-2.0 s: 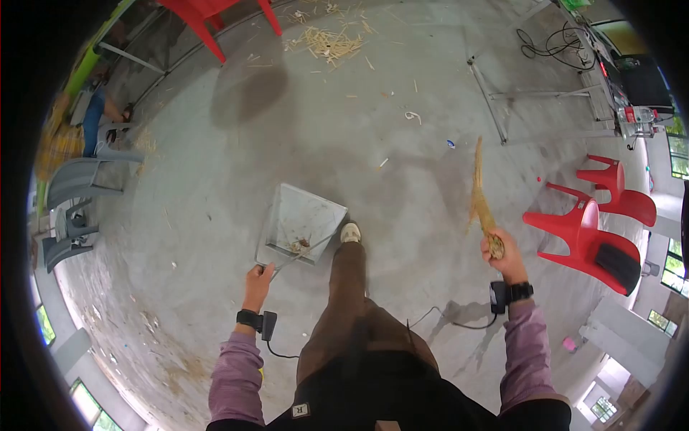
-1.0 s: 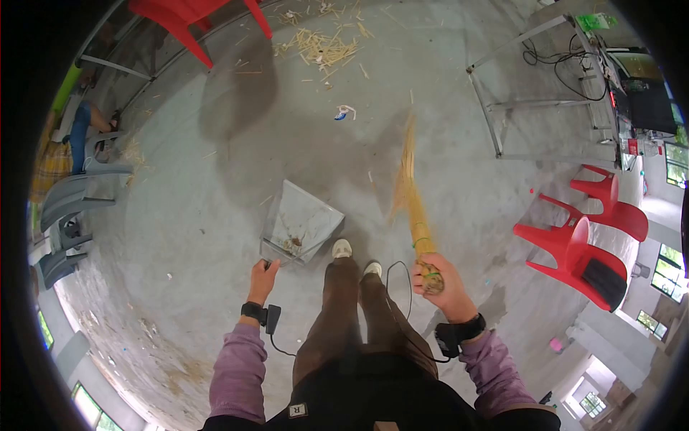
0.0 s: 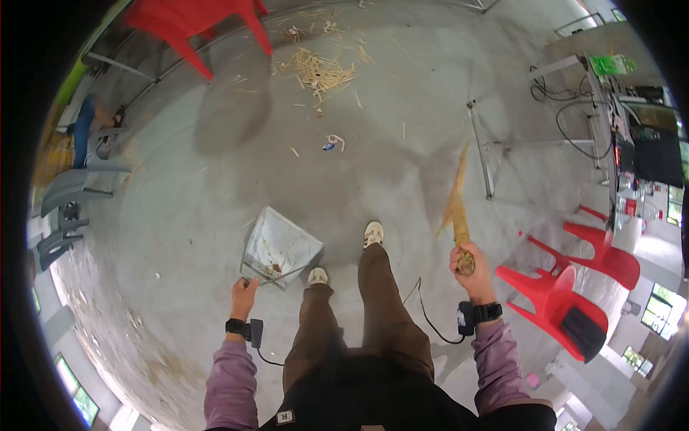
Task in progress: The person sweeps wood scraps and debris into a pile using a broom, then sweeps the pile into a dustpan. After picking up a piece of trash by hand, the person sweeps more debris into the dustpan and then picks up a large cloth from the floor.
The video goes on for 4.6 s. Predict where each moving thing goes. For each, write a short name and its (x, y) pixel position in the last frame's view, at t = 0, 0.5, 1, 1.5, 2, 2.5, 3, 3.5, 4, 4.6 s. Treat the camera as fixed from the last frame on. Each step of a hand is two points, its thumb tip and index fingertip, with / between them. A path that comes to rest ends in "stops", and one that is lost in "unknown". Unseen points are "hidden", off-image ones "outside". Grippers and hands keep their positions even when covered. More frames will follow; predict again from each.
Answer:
straw broom: (458, 210) (433, 161) (447, 123) (441, 83) (402, 60) (450, 15) (458, 23) (406, 44) (380, 28) outside
metal dustpan with long wire handle: (280, 247) (292, 245) (301, 193) (290, 143) (288, 133) (299, 121) (303, 115) (295, 120) (279, 132) (275, 116)
pile of wood scraps and debris: (321, 71) (321, 71) (321, 71) (321, 71) (321, 71) (321, 71) (321, 71) (321, 71) (307, 60) (307, 73)
left hand: (256, 279)/(250, 289) (261, 279)/(260, 292) (259, 242)/(262, 258) (264, 187)/(262, 203) (269, 176)/(267, 192) (272, 161)/(270, 175) (270, 150)/(270, 162) (267, 159)/(268, 171) (266, 175)/(265, 189) (264, 156)/(264, 167)
right hand: (466, 245)/(461, 246) (412, 205)/(413, 198) (473, 184)/(470, 189) (431, 114)/(432, 108) (436, 99)/(435, 106) (463, 32)/(461, 36) (463, 32)/(464, 36) (437, 88)/(439, 92) (448, 51)/(450, 56) (392, 2)/(392, 0)

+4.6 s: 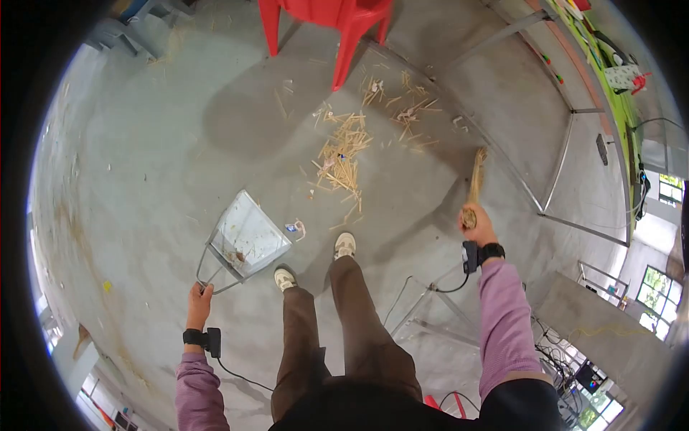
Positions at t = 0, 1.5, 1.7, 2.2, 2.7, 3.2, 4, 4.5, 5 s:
straw broom: (475, 185) (374, 110) (366, 116) (364, 95) (364, 175) (326, 179) (283, 93) (263, 168) (322, 178)
metal dustpan with long wire handle: (248, 236) (232, 231) (227, 230) (225, 228) (220, 233) (219, 235) stops
pile of wood scraps and debris: (342, 154) (342, 154) (342, 154) (342, 154) (330, 162) (316, 167) (325, 171) stops
left hand: (211, 286)/(207, 292) (200, 292)/(199, 295) (199, 293)/(198, 295) (196, 294)/(196, 297) stops
right hand: (461, 215)/(464, 210) (383, 128)/(384, 134) (406, 157)/(408, 162) (377, 131)/(383, 136) (419, 258)/(427, 261) (409, 285)/(418, 279) (323, 126)/(333, 125) (321, 227)/(327, 227) (395, 291)/(400, 283)

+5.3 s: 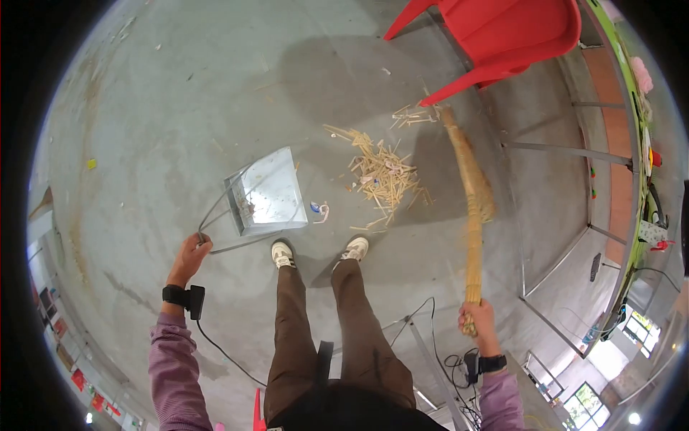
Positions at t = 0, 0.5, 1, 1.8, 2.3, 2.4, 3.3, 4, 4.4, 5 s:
straw broom: (474, 210) (446, 210) (456, 218) (446, 207) (407, 212) (407, 212) (393, 206) (391, 198) (392, 218) (470, 215)
right hand: (464, 305)/(467, 306) (455, 307)/(460, 306) (461, 322)/(463, 322) (456, 301)/(460, 302) (445, 320)/(449, 316) (447, 330)/(452, 326) (411, 312)/(421, 307) (394, 297)/(403, 293) (420, 336)/(428, 330) (458, 301)/(461, 299)

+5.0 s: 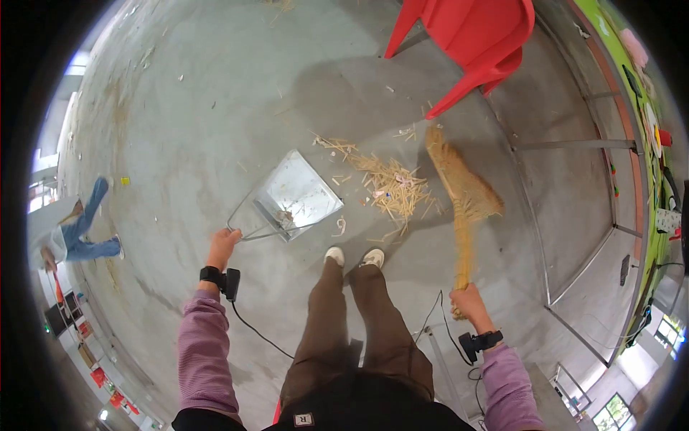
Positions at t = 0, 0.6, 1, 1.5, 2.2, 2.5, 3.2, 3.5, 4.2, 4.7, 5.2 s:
straw broom: (462, 213) (446, 189) (379, 131) (350, 139) (352, 166) stops
small crumpled white paper scrap: hidden hidden hidden (396, 109) (398, 128) (399, 129) (397, 137) hidden hidden hidden hidden
left hand: (238, 232)/(238, 238) (236, 208)/(231, 211) (380, 179)/(377, 180) (387, 175)/(390, 180) (396, 188)/(399, 191) (397, 190)/(401, 190) stops
right hand: (453, 294)/(458, 294) (470, 310)/(479, 309) (429, 227)/(438, 226) (408, 169)/(410, 178) (408, 131)/(405, 126) (408, 132)/(408, 129) (406, 142)/(407, 139) (398, 132)/(401, 129) (405, 139)/(407, 144) (401, 132)/(404, 130) (399, 132)/(402, 131)

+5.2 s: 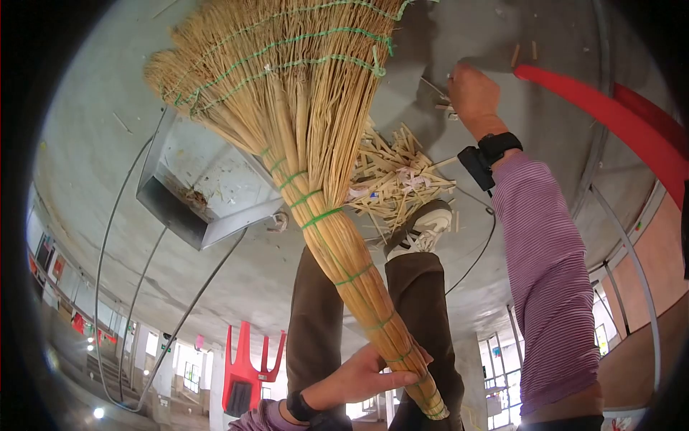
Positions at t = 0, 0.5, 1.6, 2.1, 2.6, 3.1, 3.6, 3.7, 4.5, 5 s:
straw broom: (299, 181) (299, 180) (296, 177) (303, 190) (284, 253) (632, 288) hidden hidden hidden outside
pile of wood scraps and debris: (395, 178) (395, 178) (395, 178) (395, 178) (395, 178) (395, 178) (395, 178) (376, 193) (353, 425) outside
left hand: (416, 377)/(423, 355) (413, 374)/(420, 353) (412, 375)/(418, 347) (409, 371)/(415, 347) outside/(426, 401) outside outside outside (134, 398)/(131, 387) (128, 385)/(134, 377)
right hand: (451, 78)/(458, 79) (454, 84)/(461, 81) (448, 78)/(458, 79) (420, 177)/(422, 164) (435, 394)/(429, 366) outside/(519, 420) outside outside outside outside

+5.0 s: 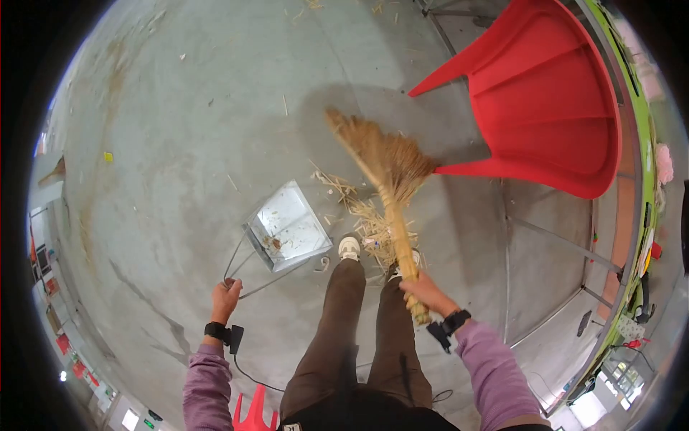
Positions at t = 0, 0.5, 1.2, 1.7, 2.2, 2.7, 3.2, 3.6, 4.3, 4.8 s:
straw broom: (391, 203) (391, 248) (388, 308) (381, 247) (338, 310) (400, 305) (386, 247) (384, 259) (332, 226) (391, 273)
pile of wood scraps and debris: (375, 224) (365, 247) (365, 287) (334, 267) (347, 262) (364, 242) stops
left hand: (238, 282)/(238, 287) (232, 278)/(233, 281) (237, 279)/(237, 278) (233, 273)/(230, 275) (231, 285)/(229, 288) (229, 291)/(227, 299) stops
right hand: (402, 286)/(405, 282) (426, 344)/(428, 339) (425, 377)/(425, 375) (381, 305)/(386, 306) (364, 388)/(370, 385) (385, 365)/(387, 366) (361, 294)/(368, 296) (384, 328)/(388, 328) (347, 299)/(357, 296) (381, 343)/(385, 342)

